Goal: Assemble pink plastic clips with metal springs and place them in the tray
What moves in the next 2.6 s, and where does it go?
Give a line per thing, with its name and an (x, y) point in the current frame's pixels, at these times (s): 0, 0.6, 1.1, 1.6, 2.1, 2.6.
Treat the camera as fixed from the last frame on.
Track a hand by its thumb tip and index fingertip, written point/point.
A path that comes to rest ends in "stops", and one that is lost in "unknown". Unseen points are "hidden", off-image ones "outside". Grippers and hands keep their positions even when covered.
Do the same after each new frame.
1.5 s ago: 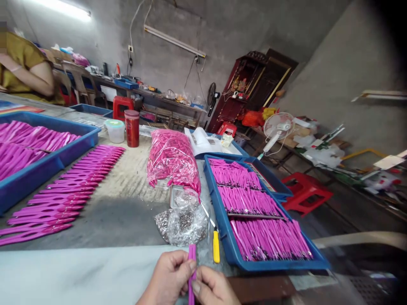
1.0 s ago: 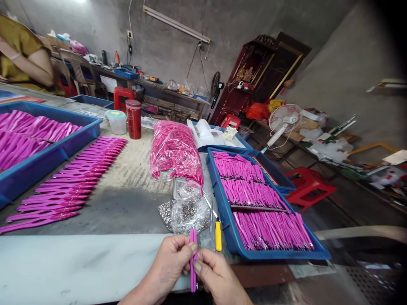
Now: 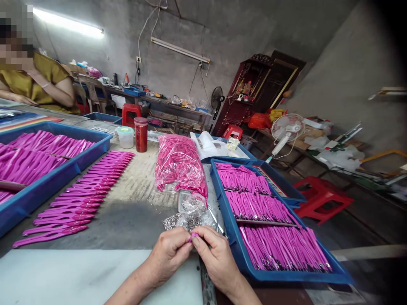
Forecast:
pair of pink plastic clip arms: (193, 238) (193, 238) (191, 268) (192, 274) (192, 274) (192, 277)
left hand: (192, 240)/(187, 258) (192, 243)/(187, 260) (203, 252)/(186, 265) (205, 253)/(192, 266) (206, 253)/(192, 265) (207, 258)/(191, 269)
right hand: (194, 236)/(189, 244) (194, 238)/(190, 247) (196, 240)/(199, 253) (198, 240)/(201, 252) (197, 240)/(200, 251) (198, 241)/(205, 253)

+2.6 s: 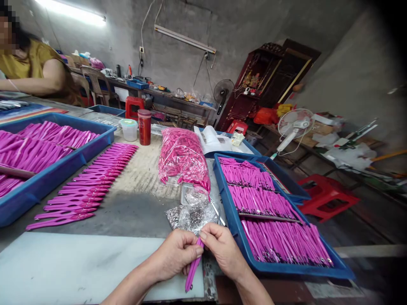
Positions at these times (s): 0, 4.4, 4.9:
glossy dark pink clip cap: hidden (200, 221) (205, 238)
right hand: (200, 231)/(207, 243) (203, 222)/(199, 226) (209, 241)/(202, 242)

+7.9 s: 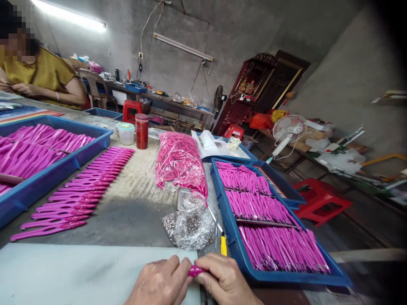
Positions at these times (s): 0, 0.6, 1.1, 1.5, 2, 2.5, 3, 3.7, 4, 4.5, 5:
glossy dark pink clip cap: (196, 271) (195, 269) (195, 268) (194, 267) (189, 260) (188, 260) (189, 261) (189, 260) (188, 261) (186, 263) (189, 261)
left hand: (187, 272)/(186, 276) (185, 270)/(185, 273) (185, 270)/(184, 274) (184, 267)/(184, 271) (179, 261)/(181, 263) (178, 260)/(177, 265) (177, 261)/(177, 266) stops
right hand: (197, 274)/(195, 281) (197, 271)/(193, 277) (197, 270)/(194, 277) (195, 268)/(191, 274) (199, 255)/(194, 253) (200, 224)/(195, 231) (197, 225)/(193, 229) (197, 224)/(194, 232) (195, 245)/(196, 256) (194, 256)/(192, 268) (198, 233)/(197, 243)

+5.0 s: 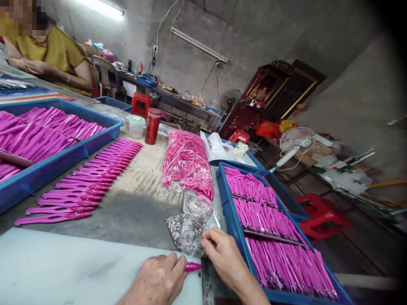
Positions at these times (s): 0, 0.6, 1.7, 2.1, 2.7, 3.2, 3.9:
right hand: (204, 239)/(202, 249) (199, 226)/(196, 232) (203, 229)/(200, 237) (201, 261)/(200, 276) (198, 266)/(195, 279) (198, 268)/(194, 280) (196, 265)/(199, 272)

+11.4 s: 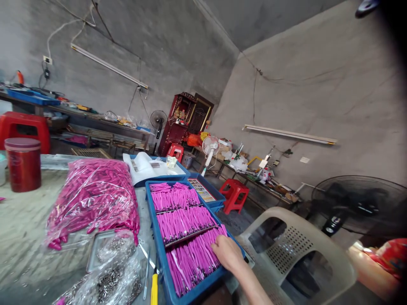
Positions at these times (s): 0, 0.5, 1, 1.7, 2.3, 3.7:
pink plastic clip arm: hidden (196, 257) outside outside outside outside
right hand: (216, 243)/(215, 249) (193, 251)/(201, 262) outside outside outside unknown

